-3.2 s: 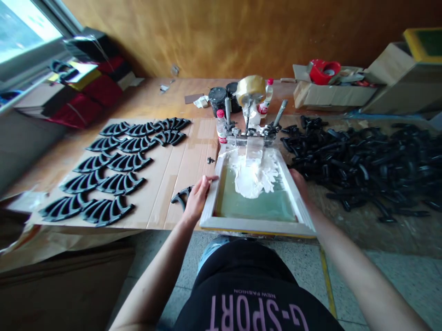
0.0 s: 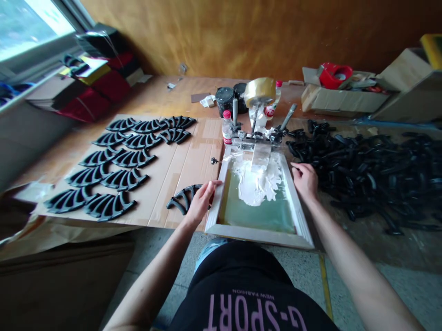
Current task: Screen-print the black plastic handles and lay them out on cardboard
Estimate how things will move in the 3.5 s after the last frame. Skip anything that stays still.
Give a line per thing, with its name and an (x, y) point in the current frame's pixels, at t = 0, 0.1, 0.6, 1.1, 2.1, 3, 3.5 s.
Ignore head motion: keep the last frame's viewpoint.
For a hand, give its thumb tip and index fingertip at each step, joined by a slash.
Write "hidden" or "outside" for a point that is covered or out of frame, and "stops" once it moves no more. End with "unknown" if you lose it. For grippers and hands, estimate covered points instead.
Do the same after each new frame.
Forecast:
aluminium screen-printing frame: (257, 195) (253, 193) (252, 191) (255, 194) (264, 135) stops
ink-covered squeegee: (261, 155) (260, 162) (259, 195) (258, 162) (265, 129) stops
black plastic handle: (200, 188) (200, 188) (200, 188) (200, 188) (187, 192) (184, 183) (183, 177)
black plastic handle: (193, 193) (193, 193) (193, 193) (193, 193) (180, 196) (177, 183) (178, 175)
black plastic handle: (186, 198) (186, 198) (186, 198) (186, 198) (186, 198) (177, 183) (180, 175)
black plastic handle: (177, 204) (177, 204) (177, 204) (177, 204) (177, 204) (174, 185) (177, 175)
black plastic handle: hidden hidden hidden hidden (163, 214) (166, 189) (169, 176)
left hand: (214, 183)/(221, 182) (221, 193)/(220, 185) (223, 195)/(221, 187) (218, 188)/(220, 182) (173, 208)/(181, 212) (190, 197)/(187, 189) (190, 193)/(188, 183)

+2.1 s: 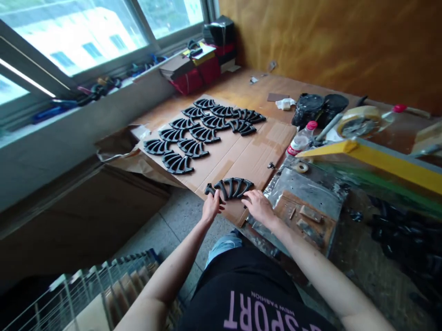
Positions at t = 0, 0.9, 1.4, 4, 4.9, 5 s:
black plastic handle: (248, 187) (242, 175) (242, 169) hidden hidden hidden
black plastic handle: (240, 187) (239, 175) (240, 169) hidden hidden hidden
black plastic handle: (231, 188) (234, 173) (237, 167) hidden hidden hidden
black plastic handle: (222, 188) (227, 171) (232, 163) hidden hidden hidden
black plastic handle: (212, 191) (220, 171) (225, 161) hidden hidden hidden
black plastic handle: hidden hidden hidden (374, 227) (384, 238) (347, 233)
left hand: (222, 191)/(224, 197) (237, 188)/(236, 179) (236, 184)/(238, 174) (247, 197)/(248, 190) (247, 191)/(244, 182) (247, 191)/(244, 182)
right hand: (243, 201)/(243, 198) (238, 198)/(239, 193) (237, 202)/(238, 193) (383, 232)/(369, 221) (377, 238)/(381, 234) (348, 233)/(348, 226)

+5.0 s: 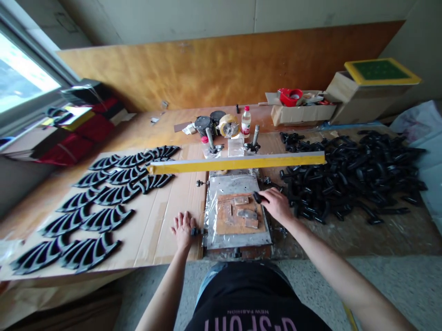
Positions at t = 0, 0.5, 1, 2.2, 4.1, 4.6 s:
aluminium screen-printing frame: (237, 162) (237, 162) (235, 206) stops
ink-covered squeegee: (236, 147) (236, 147) (236, 147) (234, 178) (233, 171) (233, 209)
black plastic handle: (260, 198) (233, 210) hidden hidden (178, 223) (178, 223)
left hand: (192, 219)/(187, 213) (182, 202)/(184, 199) (192, 198)/(203, 197) (204, 210)/(205, 203) (195, 202)/(204, 198) (211, 215)/(209, 208)
right hand: (260, 197)/(259, 193) (236, 212)/(229, 201) unknown

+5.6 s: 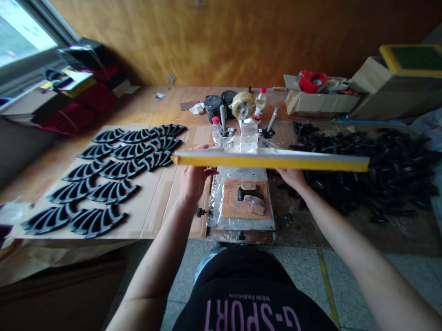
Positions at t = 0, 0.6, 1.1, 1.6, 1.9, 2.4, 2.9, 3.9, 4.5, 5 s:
aluminium screen-printing frame: (261, 158) (256, 138) (256, 138) (250, 193) (246, 193) (245, 193) (249, 196) (264, 138) (264, 138) (246, 193)
ink-covered squeegee: (249, 137) (249, 137) (249, 137) (249, 137) (247, 166) (248, 194) (248, 160) (250, 125) stops
black plastic handle: (250, 193) (192, 199) (186, 205) stops
black plastic handle: hidden (284, 184) (252, 194) hidden hidden hidden hidden (171, 212) (179, 211) (179, 211)
black plastic handle: hidden hidden hidden hidden hidden hidden hidden (285, 179) (244, 195) hidden
left hand: (192, 149)/(208, 151) (197, 202)/(198, 208) (194, 182)/(193, 188) (207, 184)/(213, 182) (219, 199)/(214, 190) (218, 198)/(216, 192) (213, 190)/(212, 184) (178, 205)/(184, 214) (190, 155)/(198, 157) (217, 199)/(213, 189)

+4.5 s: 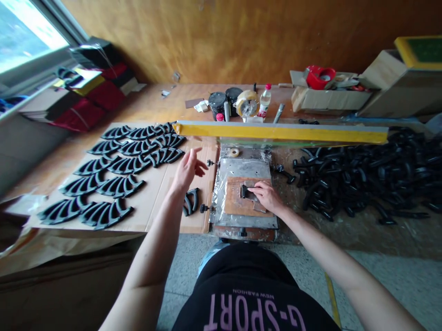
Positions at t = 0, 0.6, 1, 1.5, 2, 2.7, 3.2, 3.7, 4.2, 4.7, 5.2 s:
aluminium screen-printing frame: (269, 133) (249, 191) (248, 191) (250, 192) (265, 135) (265, 135) (265, 135) (253, 190) (247, 191) (248, 190) (268, 144)
ink-covered squeegee: (254, 120) (254, 120) (254, 196) (250, 165) (255, 123) (255, 123) (255, 123) (255, 123) (248, 195) (252, 191) (253, 124)
black plastic handle: (247, 191) hidden hidden hidden (250, 190) (173, 212) (175, 207) stops
black plastic handle: hidden hidden hidden hidden hidden (307, 199) (248, 192) hidden hidden hidden (252, 191)
left hand: (194, 151)/(202, 153) (220, 195)/(216, 186) (221, 196)/(218, 190) (216, 190)/(215, 183) (212, 161)/(221, 161) (179, 209)/(182, 215) (198, 166)/(200, 169) (212, 188)/(216, 184) (220, 200)/(218, 193) (220, 199)/(218, 193) (194, 145)/(209, 143)
right hand: (255, 191)/(248, 190) (265, 166)/(266, 153) (256, 199)/(253, 200) (251, 170)/(247, 155) (257, 191)/(261, 191) (302, 187)/(310, 190) (259, 195)/(252, 189) (284, 174)/(281, 167) (254, 194)/(250, 196) (248, 194)/(243, 188) (271, 173)/(275, 173)

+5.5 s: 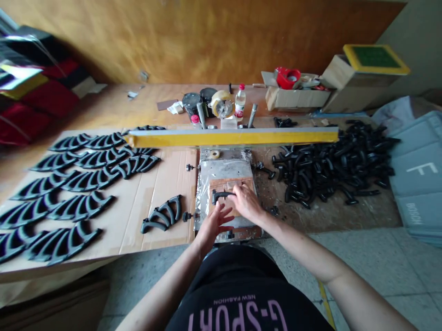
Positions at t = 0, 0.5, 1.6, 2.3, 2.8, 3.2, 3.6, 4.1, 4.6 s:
aluminium screen-printing frame: (233, 137) (233, 137) (238, 191) (234, 191) (235, 192) (253, 130) stops
ink-covered squeegee: (229, 124) (229, 124) (229, 124) (235, 196) (227, 164) hidden hidden hidden hidden
black plastic handle: (171, 210) (171, 210) (171, 210) (171, 210) (171, 210) (171, 210) (171, 210) (166, 205) (163, 201)
black plastic handle: (164, 215) (164, 215) (164, 215) (164, 215) (164, 215) (164, 215) (164, 215) (164, 215) (154, 205)
black plastic handle: (153, 223) (153, 223) (153, 223) (153, 223) (153, 223) (153, 223) (153, 223) (153, 223) (147, 209)
black plastic handle: (222, 195) (147, 237) (148, 230) (148, 230) (148, 230) (148, 230) (148, 230) (148, 230) (138, 214)
black plastic handle: hidden hidden hidden hidden hidden (235, 190) (215, 192) (145, 243) (129, 220)
left hand: (220, 199)/(229, 203) (151, 232)/(165, 233) (188, 189)/(196, 186) (203, 202)/(203, 199) (198, 198)/(196, 191) (161, 140)/(183, 141) (205, 199)/(218, 202) (147, 239)/(157, 241) (135, 218)/(137, 228)
right hand: (228, 198)/(230, 197) (291, 195)/(284, 195) (264, 167)/(258, 162) (241, 195)/(237, 199) (229, 171)/(224, 157) (245, 182)/(250, 182) (221, 195)/(225, 196) (165, 217)/(170, 212) (164, 218)/(165, 209)

